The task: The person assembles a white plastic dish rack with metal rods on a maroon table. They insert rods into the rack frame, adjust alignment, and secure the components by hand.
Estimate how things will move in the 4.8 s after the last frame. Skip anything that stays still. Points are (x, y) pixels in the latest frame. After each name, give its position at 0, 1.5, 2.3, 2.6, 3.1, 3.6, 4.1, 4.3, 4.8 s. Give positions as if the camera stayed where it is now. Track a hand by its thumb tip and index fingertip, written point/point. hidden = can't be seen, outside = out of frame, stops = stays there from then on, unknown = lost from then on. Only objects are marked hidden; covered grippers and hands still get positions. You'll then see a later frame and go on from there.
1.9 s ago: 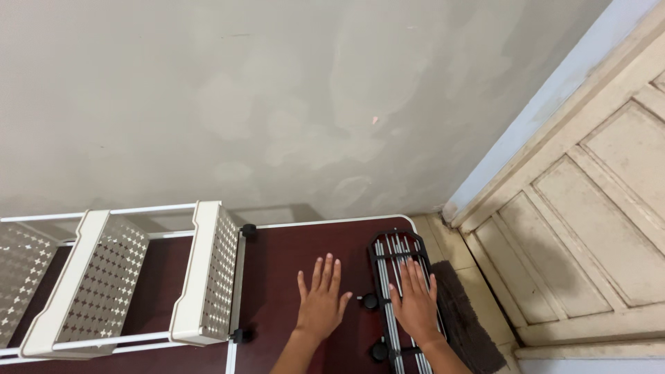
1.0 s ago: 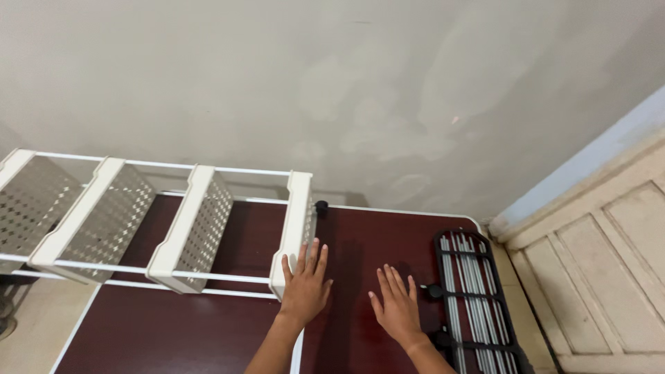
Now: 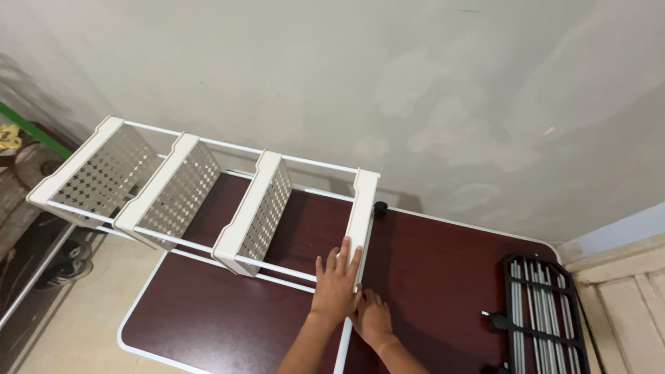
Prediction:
black caster wheel: hidden hidden (370, 317) (377, 323) (401, 330) (427, 334) (459, 348) (473, 345) (487, 348)
left hand: (359, 289)/(359, 246) (362, 296)/(361, 248) (355, 295)/(358, 250) (361, 294)/(358, 250) (380, 304)/(377, 264) (405, 333)/(405, 293) (428, 353)/(428, 314) (435, 356)/(436, 317) (453, 363)/(454, 324)
right hand: (349, 310)/(358, 289) (353, 307)/(354, 296) (366, 324)/(369, 304) (370, 328)/(380, 310) (394, 334)/(398, 312) (417, 336)/(429, 313) (448, 351)/(462, 327) (462, 348)/(477, 326) (476, 350)/(493, 330)

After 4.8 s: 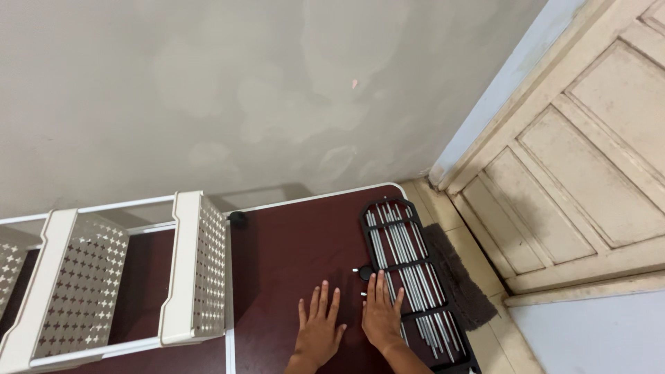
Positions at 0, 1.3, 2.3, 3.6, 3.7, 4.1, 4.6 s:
left hand: (344, 326)/(335, 290) (323, 322)/(312, 287) (252, 293)/(238, 256) (216, 251)/(195, 221) (215, 253)/(194, 222) (218, 253)/(197, 222) (222, 253)/(200, 221)
right hand: (365, 301)/(374, 276) (355, 304)/(371, 277) (310, 283)/(322, 254) (250, 236)/(253, 217) (245, 228)/(249, 211) (238, 224)/(238, 209) (238, 223)/(238, 214)

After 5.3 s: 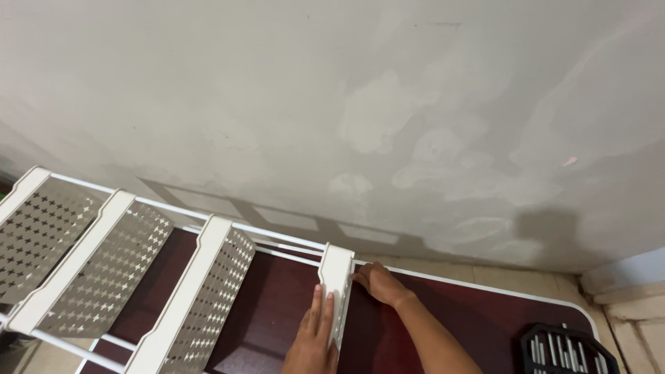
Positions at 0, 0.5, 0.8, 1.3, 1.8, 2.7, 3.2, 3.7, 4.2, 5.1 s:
black caster wheel: (362, 273) (368, 280) (372, 293) (389, 324) (442, 345) (479, 364) outside outside stops
left hand: (333, 341)/(330, 293) (338, 331)/(331, 287) (342, 339)/(332, 291) (364, 357)/(359, 310) outside/(423, 335) outside/(444, 363) outside outside outside outside
right hand: (351, 274)/(358, 278) (362, 289)/(365, 272) (363, 299)/(367, 286) (386, 329)/(385, 307) (441, 351)/(440, 330) outside/(480, 357) outside outside outside outside

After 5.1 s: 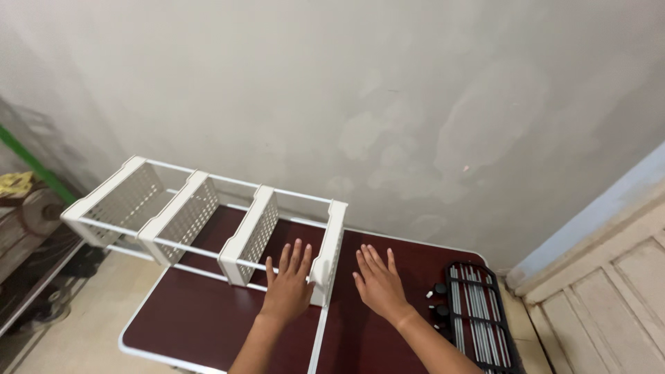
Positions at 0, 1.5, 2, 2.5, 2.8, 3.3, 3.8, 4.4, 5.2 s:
white plastic tiered rack: (213, 231) (213, 231) (213, 231) (213, 231) (213, 231) (213, 231) (223, 229) (243, 240) (275, 264)
left hand: (312, 285)/(307, 247) (212, 281)/(205, 247) (197, 272)/(189, 240) (187, 259)/(176, 233) (187, 248)/(177, 222) (182, 240)/(171, 214) (177, 240)/(175, 219) (201, 251)/(201, 229) (231, 281)/(234, 257)
right hand: (354, 274)/(358, 251) (271, 270)/(279, 251) (256, 261)/(265, 244) (246, 244)/(261, 228) (242, 240)/(263, 223) (236, 243)/(264, 224) (241, 243)/(257, 221) (266, 262)/(280, 239) (298, 286)/(308, 260)

